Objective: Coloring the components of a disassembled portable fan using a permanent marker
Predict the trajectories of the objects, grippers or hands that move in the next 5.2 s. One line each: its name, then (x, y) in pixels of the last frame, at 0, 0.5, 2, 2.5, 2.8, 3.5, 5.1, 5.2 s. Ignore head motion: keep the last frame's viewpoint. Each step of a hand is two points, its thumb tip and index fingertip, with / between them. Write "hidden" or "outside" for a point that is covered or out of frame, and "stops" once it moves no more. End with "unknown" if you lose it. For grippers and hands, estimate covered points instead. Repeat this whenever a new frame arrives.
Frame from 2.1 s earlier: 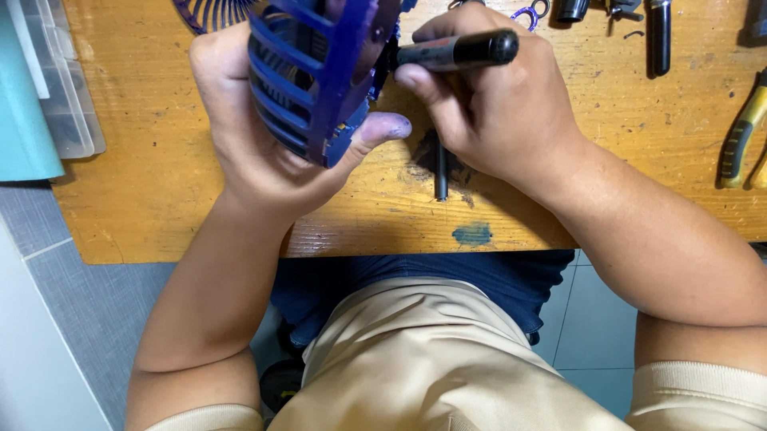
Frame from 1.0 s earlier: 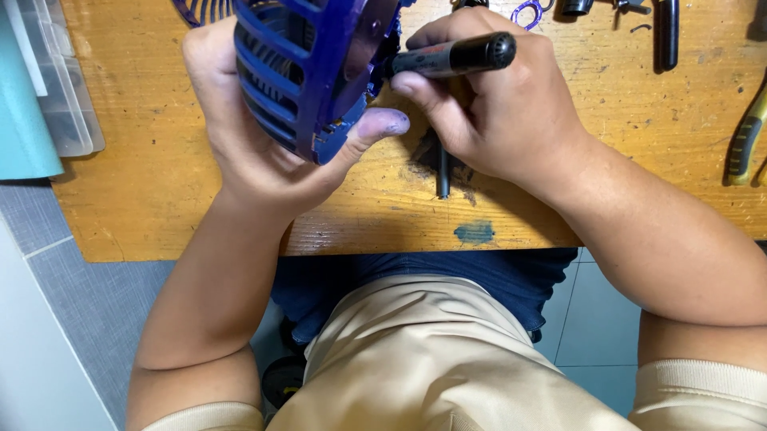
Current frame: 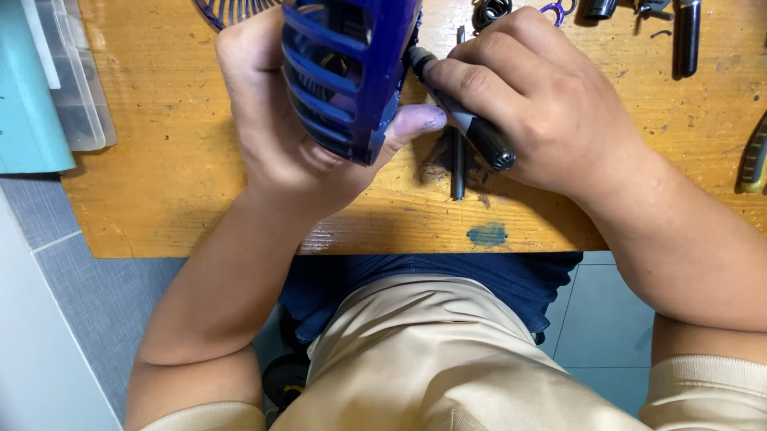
blue fan housing with handle: (366, 72) (370, 69) outside (392, 10) (413, 31) stops
black and grey permanent marker: (461, 110) (471, 105) (660, 136) (556, 164) (538, 174) (491, 206) (528, 160) (524, 167)
left hand: (437, 124)/(346, 21) (438, 125)/(352, 28) outside outside outside outside outside outside
right hand: (446, 100)/(433, 65) (442, 100)/(439, 66) (588, 153)/(591, 91) (501, 167)/(514, 123) (479, 173)/(500, 134) (454, 208)/(449, 171) (493, 171)/(488, 121) (485, 171)/(483, 126)

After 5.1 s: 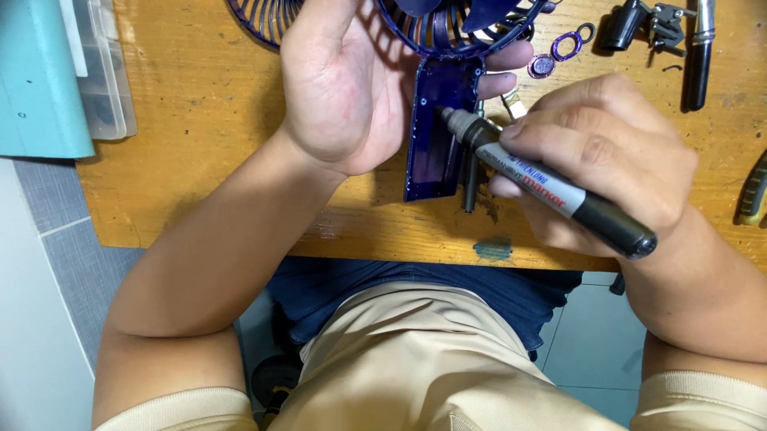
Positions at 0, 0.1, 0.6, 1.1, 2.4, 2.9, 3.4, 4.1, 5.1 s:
blue fan housing with handle: (452, 54) (450, 55) (444, 47) (452, 53) (451, 50) (439, 44) (446, 50) (441, 43) (435, 38)
black and grey permanent marker: (543, 182) (538, 188) (523, 216) (566, 171) (573, 165) (532, 191) (604, 129) (531, 209) (565, 175)
right hand: (508, 190)/(506, 142) (501, 190)/(501, 147) (498, 219)/(483, 179) (514, 169)/(532, 124) (524, 169)/(532, 136) (489, 189)/(493, 150) (537, 151)/(546, 104) (483, 213)/(486, 180) (512, 169)/(537, 125)

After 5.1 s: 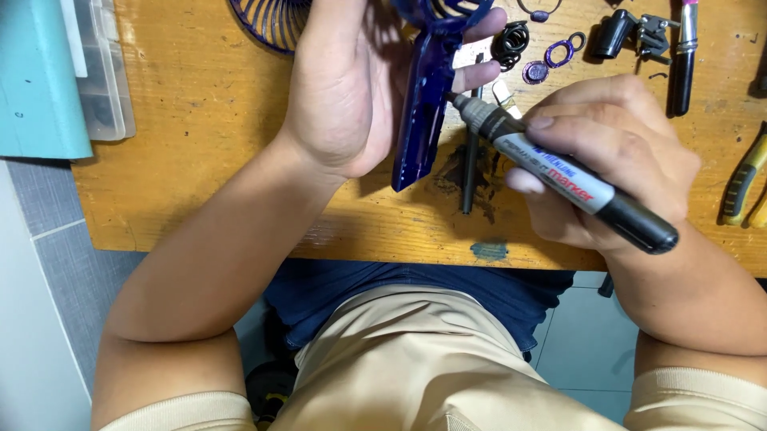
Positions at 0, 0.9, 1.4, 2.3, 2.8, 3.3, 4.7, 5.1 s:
blue fan housing with handle: (437, 42) (429, 48) (434, 51) (437, 58) (439, 61) (440, 63) (452, 70) (441, 38)
black and grey permanent marker: (561, 174) (526, 202) (576, 160) (520, 174) (542, 185) (590, 156) (531, 179) (619, 191)
right hand: (510, 169)/(534, 127) (479, 197)/(489, 166) (521, 170)/(528, 129) (479, 192)/(478, 161) (497, 182)/(518, 139) (542, 159)/(564, 111) (480, 173)/(500, 138) (568, 176)/(605, 144)

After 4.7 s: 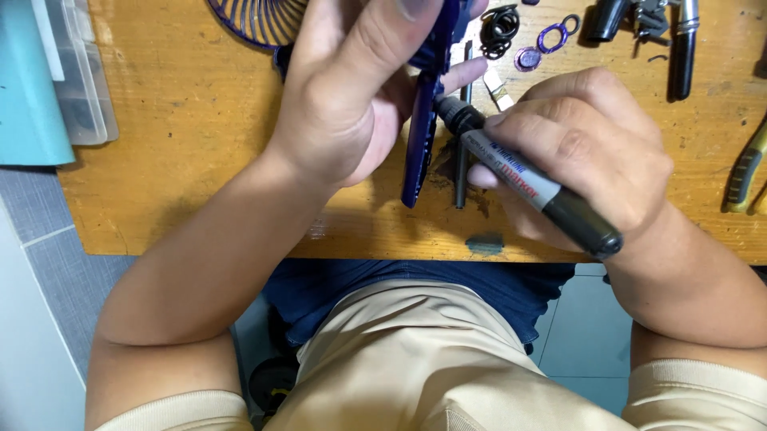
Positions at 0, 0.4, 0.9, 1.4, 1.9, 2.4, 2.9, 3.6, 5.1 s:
blue fan housing with handle: (431, 62) (422, 28) outside (461, 23) (412, 11) (418, 10) (427, 9) (440, 30) (394, 11)
black and grey permanent marker: (521, 174) (612, 185) (547, 131) (653, 141) (657, 184) (621, 120) (638, 137) (582, 179) (592, 239)
left hand: (414, 2)/outside outside outside outside outside outside outside outside outside
right hand: (468, 168)/(489, 132) (558, 171)/(596, 136) (453, 176)/(501, 160) (501, 197)/(593, 177) (601, 188)/(608, 121) (599, 142)/(568, 99) (563, 149)/(597, 90) (503, 173)/(534, 126) (514, 231)/(529, 206)

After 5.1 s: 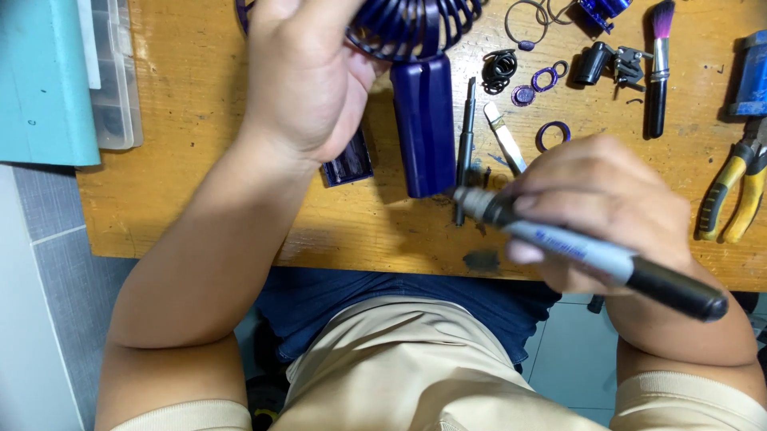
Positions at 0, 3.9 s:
blue fan housing with handle: (417, 50) (446, 94)
black and grey permanent marker: (581, 251) (567, 209)
left hand: outside (431, 27)/(437, 13)
right hand: (512, 243)/(526, 221) (501, 197)/(529, 162)

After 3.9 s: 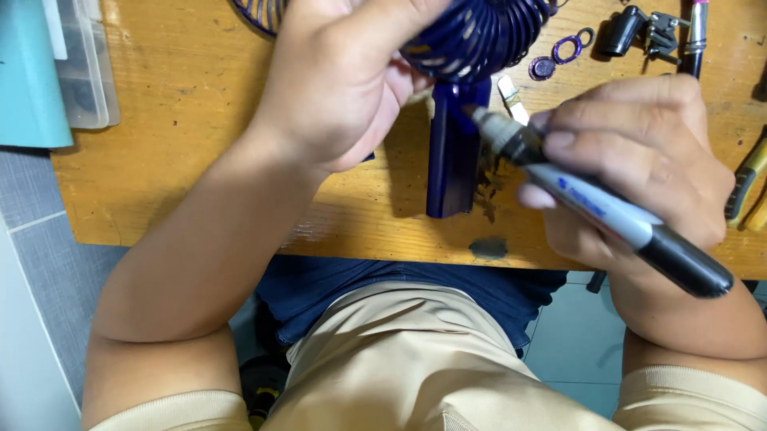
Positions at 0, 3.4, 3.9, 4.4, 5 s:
blue fan housing with handle: (463, 66) (471, 79) (470, 79) (469, 79) (471, 89)
black and grey permanent marker: (593, 201) (588, 199) (566, 252) (615, 203) (581, 206)
right hand: (518, 185)/(551, 146) (516, 181)/(546, 142) (486, 240)/(500, 206) (532, 188)/(568, 143) (512, 192)/(537, 147)

